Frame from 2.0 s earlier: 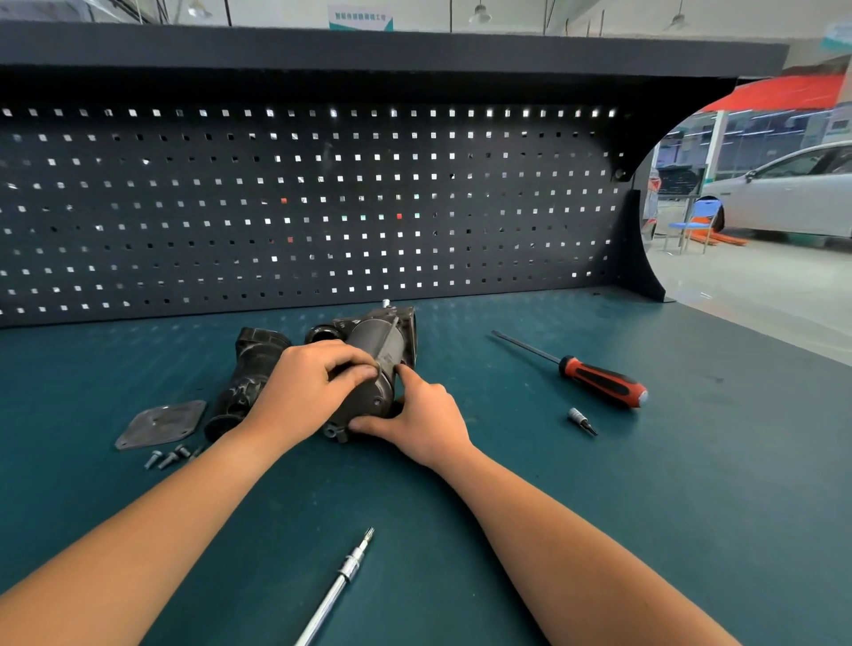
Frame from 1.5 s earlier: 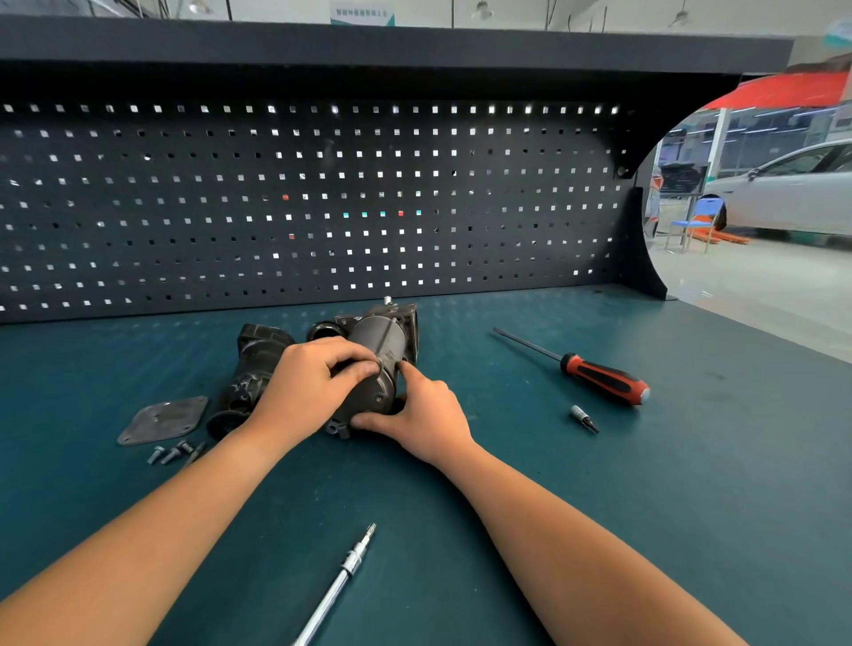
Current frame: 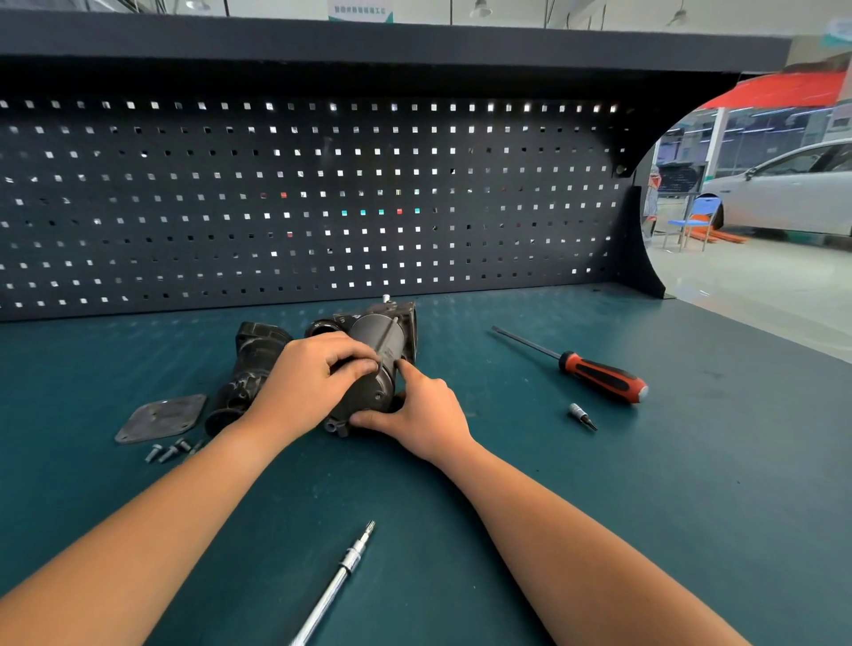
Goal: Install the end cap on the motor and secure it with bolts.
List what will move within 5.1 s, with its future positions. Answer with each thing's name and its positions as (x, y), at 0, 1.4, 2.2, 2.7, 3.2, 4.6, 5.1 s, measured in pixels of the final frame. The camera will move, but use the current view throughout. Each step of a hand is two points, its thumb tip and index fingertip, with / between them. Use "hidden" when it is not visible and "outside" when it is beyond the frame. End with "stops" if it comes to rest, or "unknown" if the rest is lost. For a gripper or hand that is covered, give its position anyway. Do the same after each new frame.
long steel through bolt: (383, 340) (385, 339) (384, 338) (383, 341) (385, 338) (394, 327) (398, 321)
long steel through bolt: (161, 493) (161, 493) (161, 493) (161, 493) (161, 493) (161, 493) (60, 492)
left hand: (367, 361)/(378, 357) (366, 362)/(377, 355) (366, 361)/(377, 357) (367, 362)/(378, 355) (369, 360)/(377, 354) (111, 492)/(84, 503) (45, 492)/(25, 527)
right hand: (347, 413)/(393, 369) (346, 413)/(394, 363) (347, 412)/(393, 363) (347, 412)/(393, 364) (346, 412)/(394, 361) (373, 387)/(407, 388) (381, 375)/(411, 380)

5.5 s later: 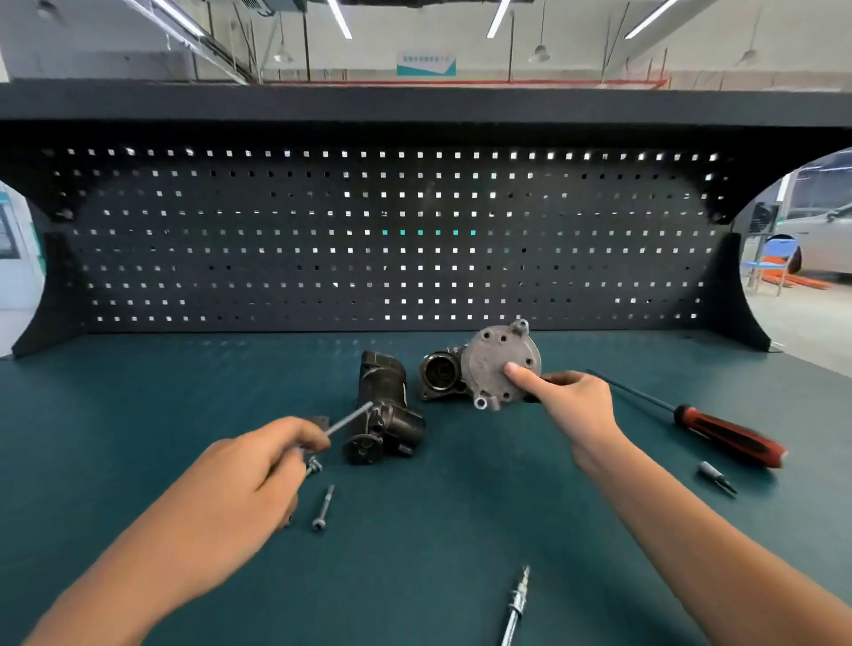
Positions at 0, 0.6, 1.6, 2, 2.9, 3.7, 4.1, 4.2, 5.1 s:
grey motor assembly with end cap: (493, 368) (499, 333) stops
long steel through bolt: (520, 325) (521, 271) stops
long steel through bolt: (313, 437) (407, 280) (458, 300) (474, 296) (479, 366) (471, 362) (468, 360) stops
left hand: (295, 434)/(337, 437) (374, 215)/(415, 269) (429, 242)/(458, 293) (457, 227)/(480, 286) (486, 388)/(478, 374) (475, 374)/(481, 375) (465, 370)/(474, 371) (467, 372)/(476, 374) (448, 365)/(451, 369)
right hand: (504, 366)/(528, 386) (516, 294)/(545, 313) (515, 292)/(547, 307) (514, 292)/(548, 307) (515, 293)/(546, 307) (514, 292)/(541, 304) (514, 291)/(544, 304) (515, 291)/(544, 304) (508, 295)/(541, 308)

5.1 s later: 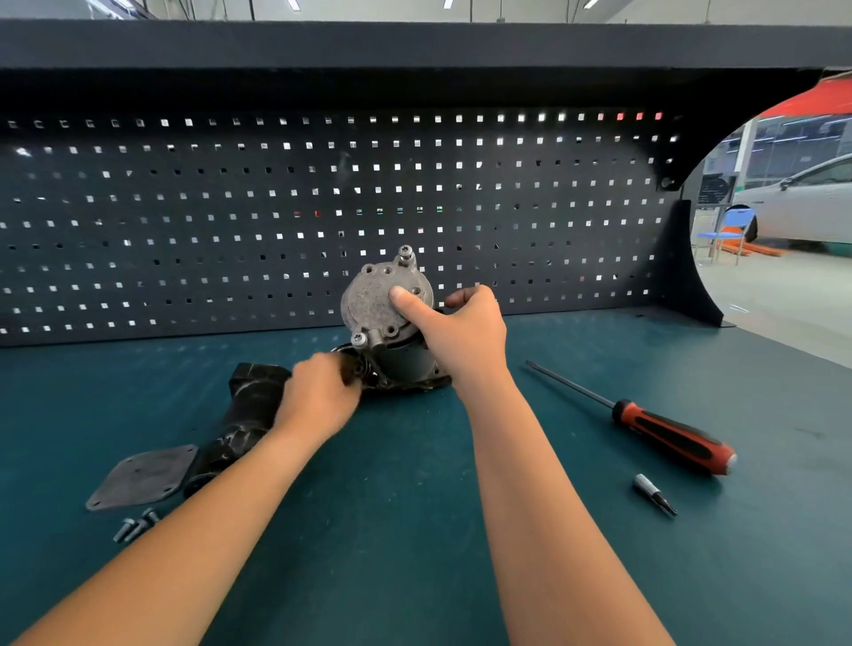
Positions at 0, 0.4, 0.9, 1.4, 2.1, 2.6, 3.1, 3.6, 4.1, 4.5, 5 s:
grey motor assembly with end cap: (391, 329) (392, 330) (370, 371) (374, 420) (373, 428) (372, 433) (353, 460) stops
long steel through bolt: (406, 253) (408, 256) (394, 323) (408, 394) (408, 398) stops
long steel through bolt: (369, 362) (380, 369) hidden hidden hidden (326, 528) stops
black-handled ratchet wrench with extension: outside outside outside outside outside outside outside outside outside outside (270, 643)
left hand: (347, 371)/(353, 374) (373, 329)/(370, 279) (363, 413)/(347, 342) (370, 507)/(342, 410) (369, 500)/(335, 415) outside outside outside (11, 490)/outside outside unknown
right hand: (395, 283)/(443, 297) (396, 288)/(445, 298) (372, 370)/(421, 346) (368, 488)/(423, 410) (377, 489)/(423, 506) (374, 495)/(416, 467) (338, 629)/outside (365, 473)/(354, 498) (369, 462)/(355, 490) (374, 452)/(365, 472) (369, 450)/(364, 455)

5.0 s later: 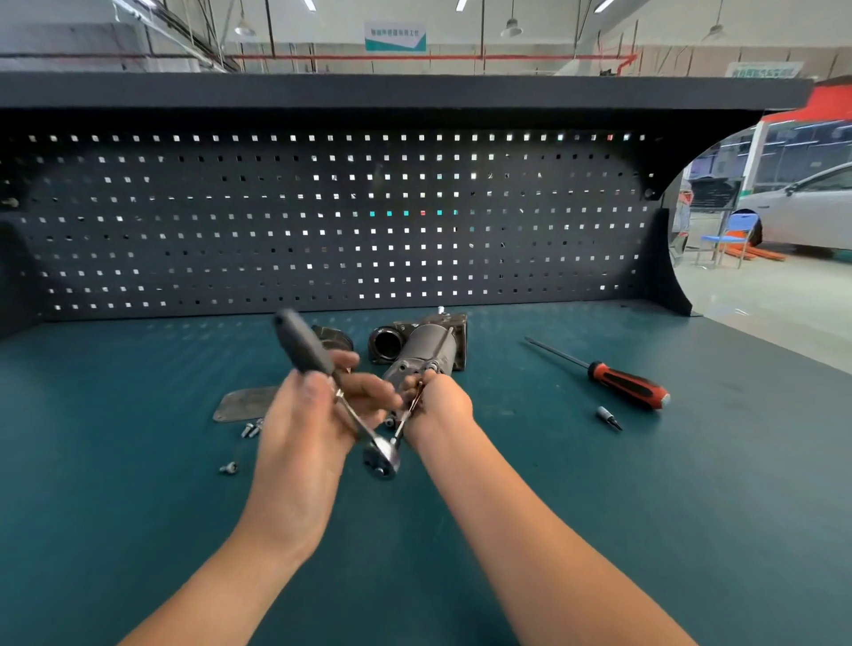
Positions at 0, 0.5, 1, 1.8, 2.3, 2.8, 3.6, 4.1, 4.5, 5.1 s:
black-handled ratchet wrench with extension: (378, 453) (446, 470) (379, 453) (370, 462) (431, 451) (373, 447) (374, 444) (420, 441) (367, 446) (409, 426)
left hand: (338, 362)/(359, 364) (498, 477)/(485, 456) (401, 418)/(358, 365) (354, 407)/(369, 414) (407, 426)/(420, 382) (403, 407)/(419, 402) (398, 438)/(414, 399) (416, 428)/(429, 419) (396, 422)/(412, 398) (415, 431)/(445, 389)
right hand: (416, 377)/(416, 375) (416, 373)/(400, 406) (424, 375)/(404, 399) (416, 369)/(418, 406) (415, 370)/(426, 410) (441, 371)/(425, 409) (415, 412)/(440, 412) stops

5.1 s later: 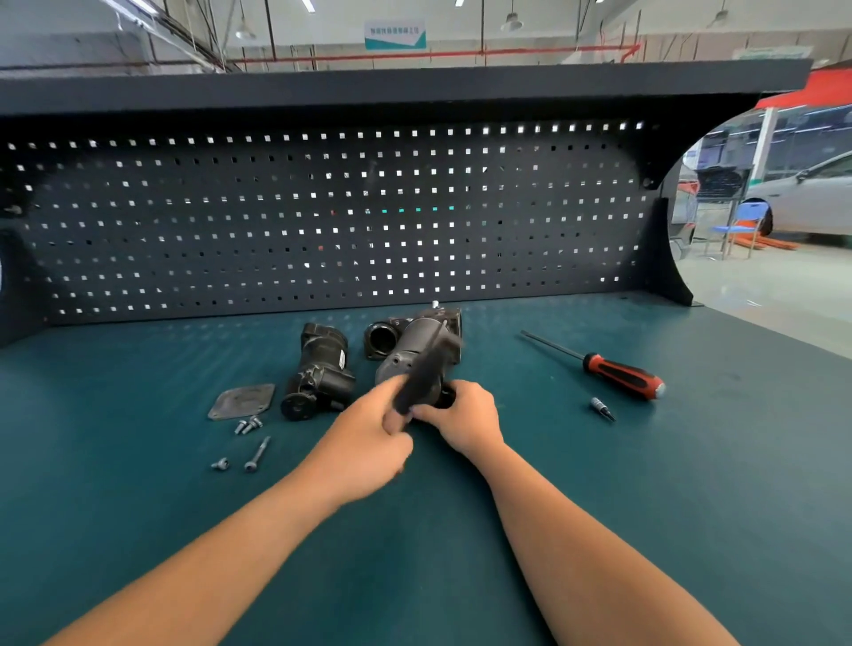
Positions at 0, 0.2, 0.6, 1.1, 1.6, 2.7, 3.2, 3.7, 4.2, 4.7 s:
grey motor assembly with end cap: (413, 345) (418, 356) (419, 353) (417, 355) (418, 355) (410, 345) (422, 300) (431, 291) stops
long steel through bolt: (433, 342) (433, 342) (433, 342) (433, 342) (433, 342) (432, 309) (438, 230) (441, 211) stops
long steel through bolt: hidden hidden hidden hidden hidden (390, 379) (410, 323) (424, 288) (430, 280) (427, 281)
black-handled ratchet wrench with extension: (395, 420) (344, 429) (365, 427) (397, 462) (356, 443) (254, 465) (236, 454) (303, 485) (345, 311) (378, 289)
left hand: (401, 424)/(431, 382) (376, 405)/(391, 378) (388, 413)/(412, 380) (382, 436)/(414, 400) (387, 430)/(402, 389) (280, 447)/(305, 416) (263, 432)/(286, 409) (332, 457)/(336, 462) (372, 313)/(374, 308) (410, 278)/(402, 274)
right hand: (410, 408)/(434, 408) (406, 405)/(440, 406) (409, 406)/(438, 414) (412, 404)/(433, 410) (408, 404)/(442, 414) (413, 359)/(440, 354) (424, 251)/(453, 268) (434, 219)/(452, 232) (441, 213)/(457, 232) (439, 212)/(458, 231)

